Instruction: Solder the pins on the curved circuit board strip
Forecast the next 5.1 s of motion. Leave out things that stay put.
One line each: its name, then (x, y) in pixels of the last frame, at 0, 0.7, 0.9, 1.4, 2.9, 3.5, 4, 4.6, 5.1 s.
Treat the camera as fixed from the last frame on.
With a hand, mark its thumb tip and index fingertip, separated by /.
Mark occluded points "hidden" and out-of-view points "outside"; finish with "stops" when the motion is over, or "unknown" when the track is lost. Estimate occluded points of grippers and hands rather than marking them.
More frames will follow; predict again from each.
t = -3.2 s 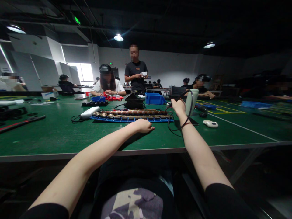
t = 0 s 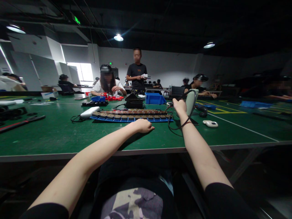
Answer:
right hand: (174, 99)/(175, 102) (173, 99)/(174, 101) (173, 99)/(174, 101) (176, 98)/(176, 100) (175, 98)/(176, 101) (176, 99)/(178, 102) (173, 99)/(174, 100) (176, 99)/(178, 102) (178, 100)/(181, 103)

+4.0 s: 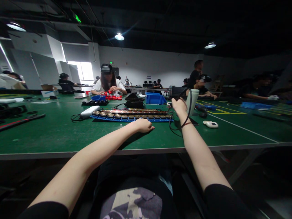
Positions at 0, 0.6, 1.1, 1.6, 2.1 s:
black corded soldering iron: (172, 105) (175, 105) (177, 105) (175, 104) (160, 98)
right hand: (173, 99)/(174, 101) (176, 99)/(178, 102) (179, 100)/(182, 103) (177, 99)/(179, 102) (158, 96)/(159, 98)

